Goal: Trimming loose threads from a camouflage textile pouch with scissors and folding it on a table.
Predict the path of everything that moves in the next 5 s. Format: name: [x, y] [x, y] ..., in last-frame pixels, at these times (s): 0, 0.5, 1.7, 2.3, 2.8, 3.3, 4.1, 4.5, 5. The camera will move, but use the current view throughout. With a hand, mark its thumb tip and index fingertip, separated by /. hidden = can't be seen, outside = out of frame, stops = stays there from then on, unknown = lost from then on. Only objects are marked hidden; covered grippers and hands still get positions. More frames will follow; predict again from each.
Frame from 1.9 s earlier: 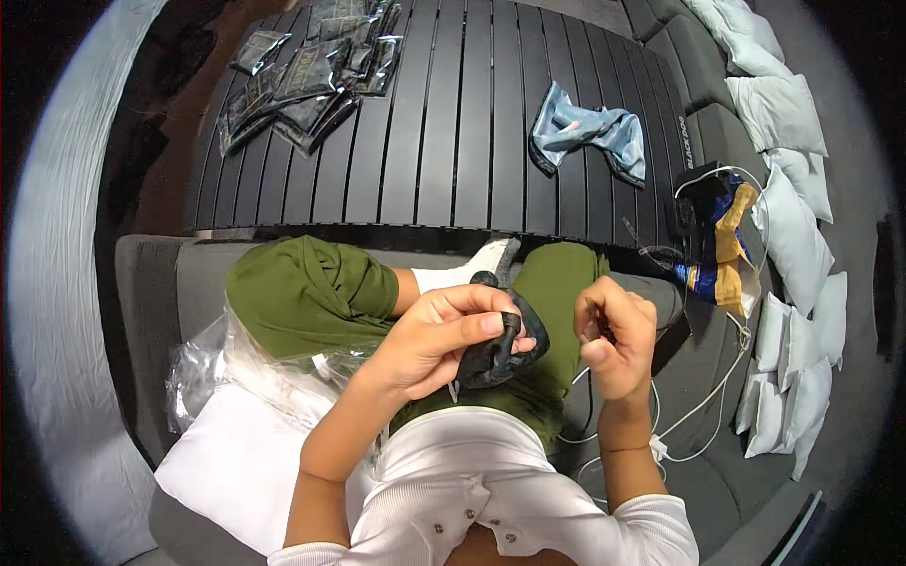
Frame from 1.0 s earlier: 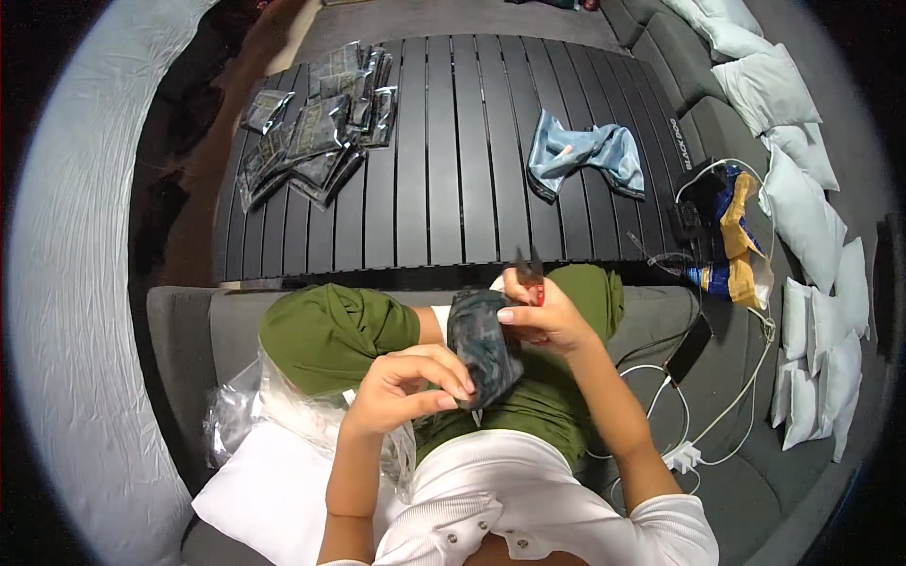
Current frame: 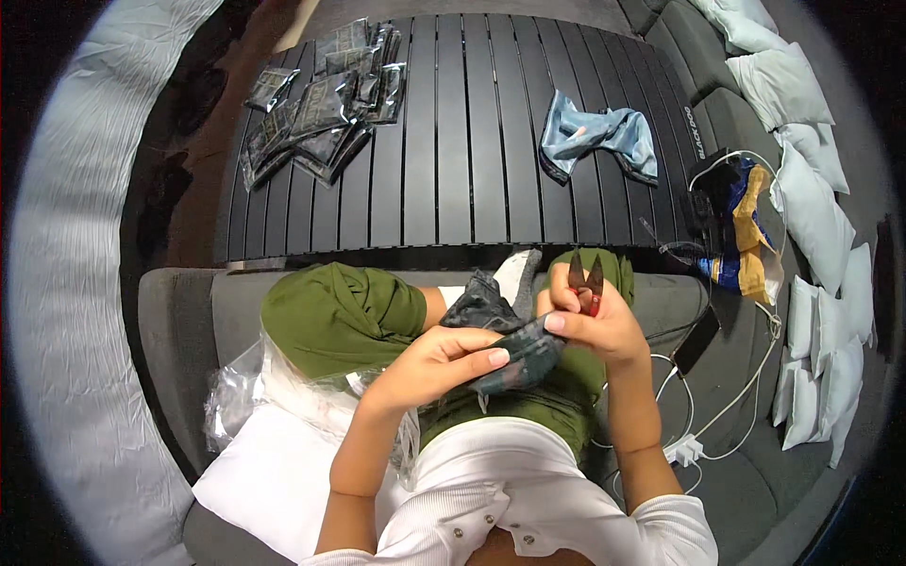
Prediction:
dark camouflage fabric sleeve with red patch: [507, 347] [499, 329] [493, 332] [491, 329] [492, 329] [496, 333] [501, 335] [503, 336] [507, 329]
red-handled thread snips: [586, 289] [573, 349] [555, 335] [551, 333] [575, 328] [555, 340] [552, 344] [548, 342] [574, 341]
left hand: [501, 357]/[509, 366] [496, 335]/[517, 336] [492, 325]/[505, 344] [495, 319]/[503, 346] [487, 317]/[498, 347] [495, 322]/[494, 351] [507, 325]/[504, 353] [508, 322]/[508, 346] [505, 317]/[511, 347]
right hand: [548, 321]/[576, 309] [547, 372]/[576, 334] [533, 356]/[568, 323] [534, 352]/[566, 326] [544, 349]/[579, 316] [534, 361]/[574, 334] [534, 359]/[577, 339] [536, 358]/[576, 340] [545, 360]/[584, 327]

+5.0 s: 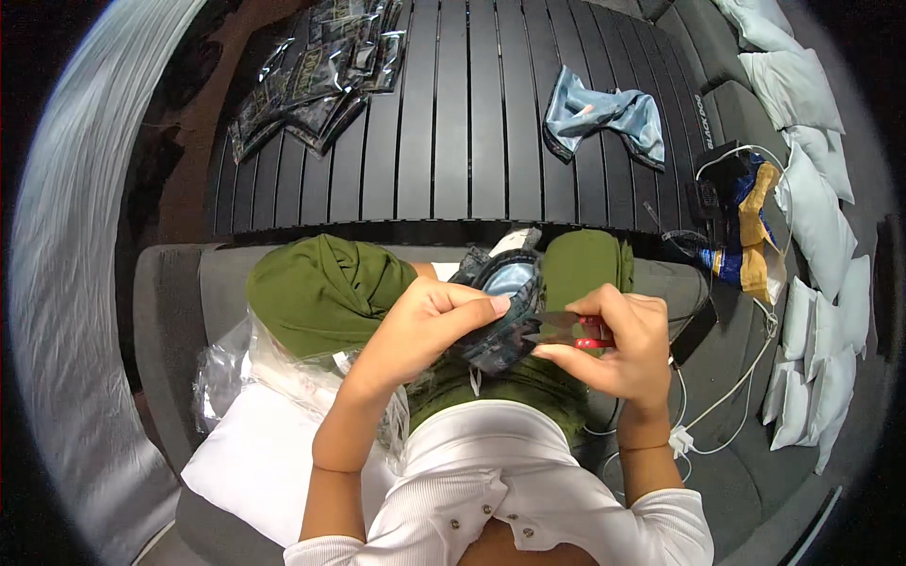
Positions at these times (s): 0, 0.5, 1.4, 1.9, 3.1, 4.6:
red-handled thread snips: [575, 331] [561, 327] [578, 328] [572, 320] [613, 305] [562, 340]
left hand: [503, 303]/[507, 334] [512, 307]/[514, 340] [501, 304]/[516, 328] [508, 300]/[514, 332] [516, 313]/[530, 323] [495, 309]/[508, 322]
right hand: [544, 350]/[586, 317] [535, 344]/[577, 320] [545, 343]/[589, 315] [540, 338]/[585, 315] [585, 316]/[607, 282] [537, 360]/[569, 326]

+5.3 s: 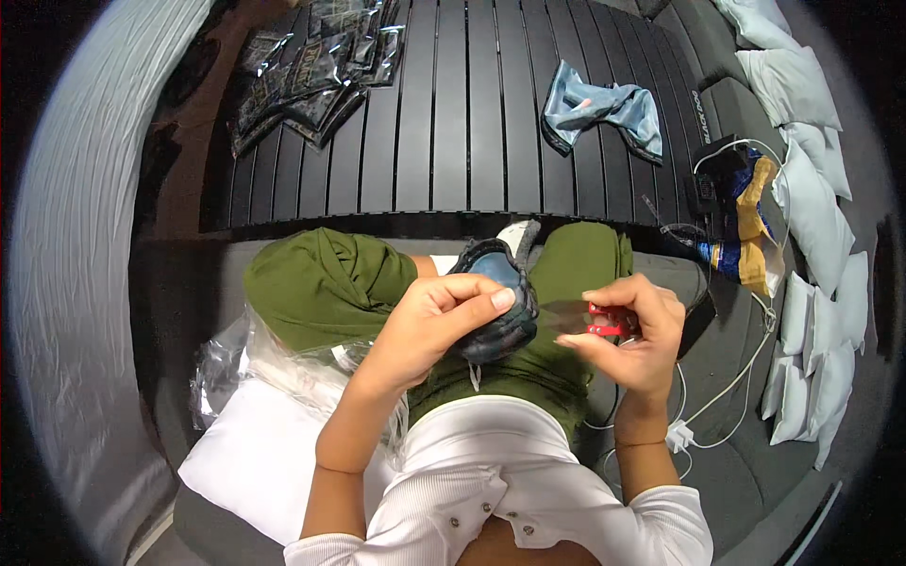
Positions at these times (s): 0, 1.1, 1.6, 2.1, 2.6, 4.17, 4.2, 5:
dark camouflage fabric sleeve with red patch: [498, 307] [495, 301] [499, 305] [500, 303] [502, 303] [511, 331] [517, 330] [554, 320]
red-handled thread snips: [592, 318] [560, 323] [617, 316] [559, 324] [557, 324] [595, 283] [603, 276] [670, 246]
left hand: [502, 297]/[514, 308] [501, 291]/[497, 249] [498, 289]/[499, 250] [501, 296]/[500, 258] [499, 295]/[499, 258] [515, 306]/[527, 278] [516, 313]/[528, 285] [493, 351]/[467, 349]
right hand: [560, 338]/[598, 302] [544, 341]/[579, 315] [569, 331]/[614, 306] [541, 344]/[576, 314] [542, 341]/[574, 314] [559, 325]/[555, 300] [572, 316]/[569, 299] [666, 260]/[655, 272]

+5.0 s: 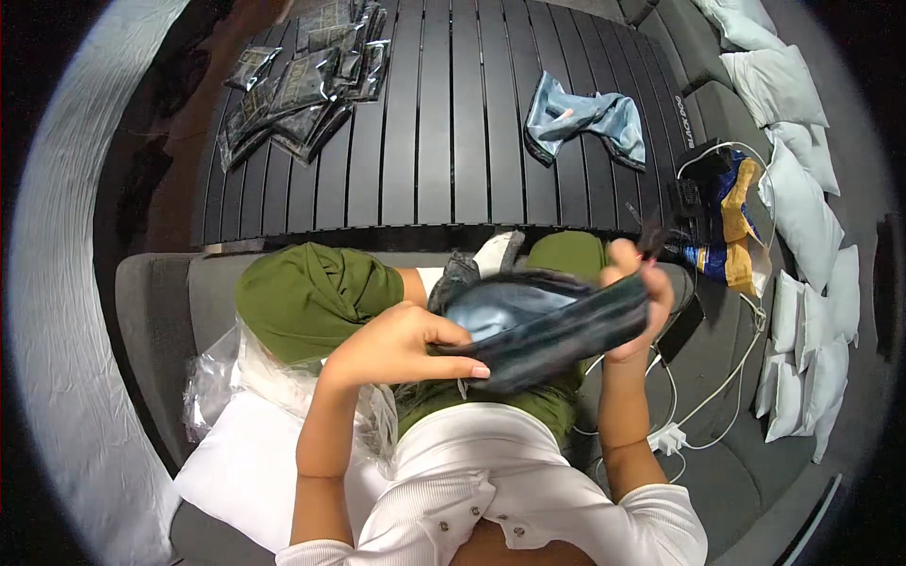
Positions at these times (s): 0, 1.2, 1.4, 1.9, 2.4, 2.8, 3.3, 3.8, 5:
dark camouflage fabric sleeve with red patch: [535, 328] [537, 278] [524, 148] outside outside [647, 14] outside [512, 189] [526, 241]
red-handled thread snips: [650, 252] [740, 207] [820, 81] hidden hidden hidden hidden [773, 74] [656, 125]
light blue inside-out fabric sleeve: [585, 117] [585, 117] [585, 117] [585, 117] [585, 117] [585, 117] [585, 117] [585, 117] [649, 101]
left hand: [477, 360]/[451, 358] [449, 246]/[437, 241] outside unknown
right hand: [645, 266]/[635, 278] [690, 228]/[679, 235] [685, 162]/[709, 144] unknown

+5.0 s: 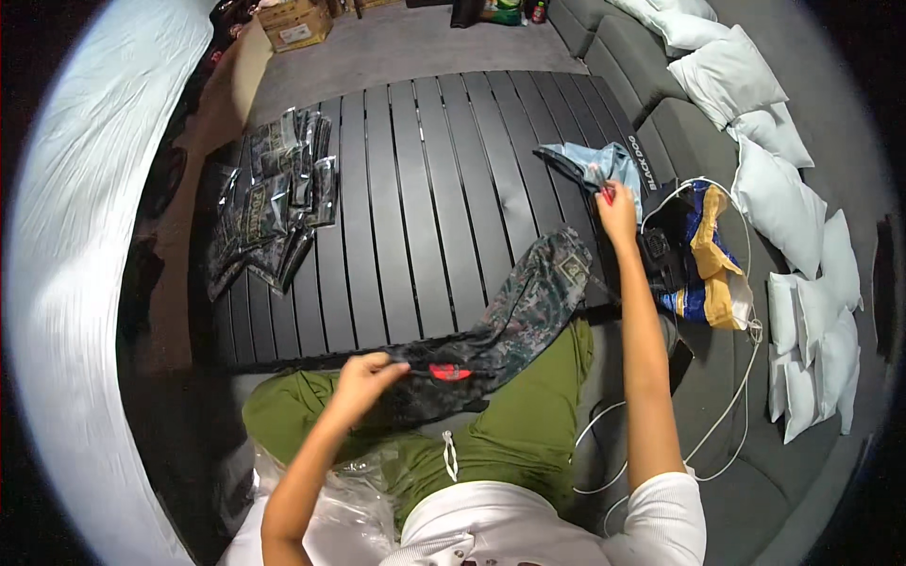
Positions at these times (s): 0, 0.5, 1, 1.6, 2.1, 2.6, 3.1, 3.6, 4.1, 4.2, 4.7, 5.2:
dark camouflage fabric sleeve with red patch: [493, 344] [490, 343] [411, 307] [437, 300] [443, 306] [447, 318] [430, 316] [420, 311] [413, 311] [407, 311] [406, 310] [412, 321]
red-handled thread snips: [606, 191] [610, 212] [610, 212] [610, 212] [610, 212] [610, 212] [610, 212] [610, 212] [613, 209] [609, 209] [606, 219] [548, 316]
left hand: [399, 368]/[394, 366] [367, 338]/[380, 350] [291, 275]/[298, 285] [309, 283]/[309, 297] [315, 307]/[311, 309] [456, 270]/[457, 254] [494, 291]/[499, 284] [503, 307]/[509, 295] [492, 312]/[496, 305] [490, 316]/[494, 306] [489, 322]/[492, 311] [501, 340]/[504, 330]
right hand: [598, 194]/[608, 182] [567, 241]/[586, 243] [569, 229]/[568, 233] [556, 255]/[553, 256] [562, 256]/[556, 244] [552, 276]/[533, 256] [546, 298]/[513, 286] [529, 307]/[515, 299] [613, 215]/[621, 199] [606, 217]/[616, 203] [599, 230]/[604, 224] [542, 336]/[560, 311]

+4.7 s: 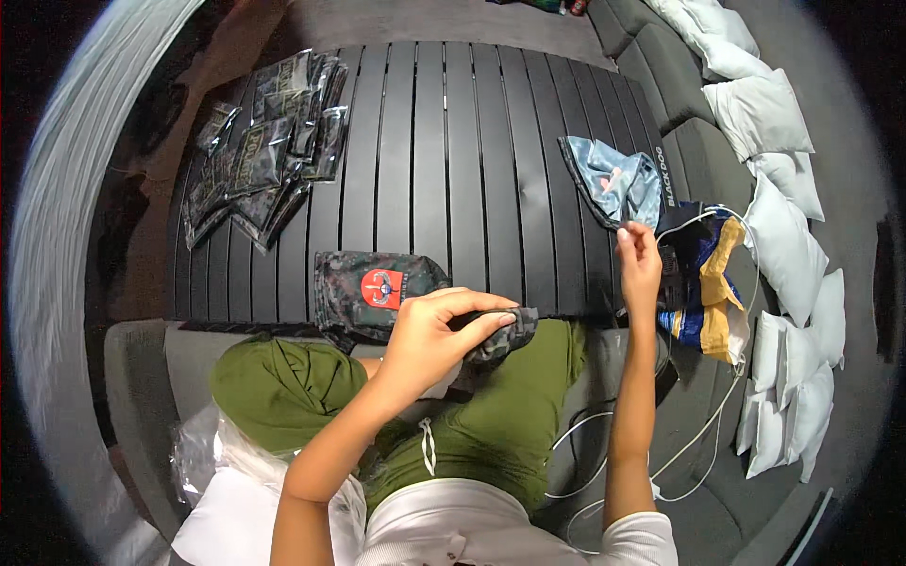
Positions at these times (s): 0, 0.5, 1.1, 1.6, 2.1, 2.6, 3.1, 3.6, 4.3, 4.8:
dark camouflage fabric sleeve with red patch: [408, 293] [411, 305] [412, 305] [414, 305] [413, 306] [415, 301] [424, 301] [457, 302] [417, 227] [402, 301]
red-handled thread snips: [627, 226] [563, 324] [555, 332] [556, 334] [576, 318] [590, 225] [609, 224] [609, 224] hidden hidden
left hand: [500, 320]/[505, 307] [510, 341]/[513, 330] [511, 344]/[513, 331] [509, 347]/[512, 333] [514, 350]/[517, 339] [521, 302]/[527, 285] [506, 264]/[510, 236] [335, 277]/[317, 278] [193, 245]/[204, 246] [177, 286]/[177, 292]
right hand: [618, 236]/[622, 230] [552, 342]/[574, 318] [538, 352]/[566, 329] [538, 358]/[566, 325] [552, 343]/[577, 316] [588, 234]/[591, 221] [549, 270]/[543, 268] [595, 263]/[606, 276] [665, 236]/[654, 228] [651, 240]/[655, 227]

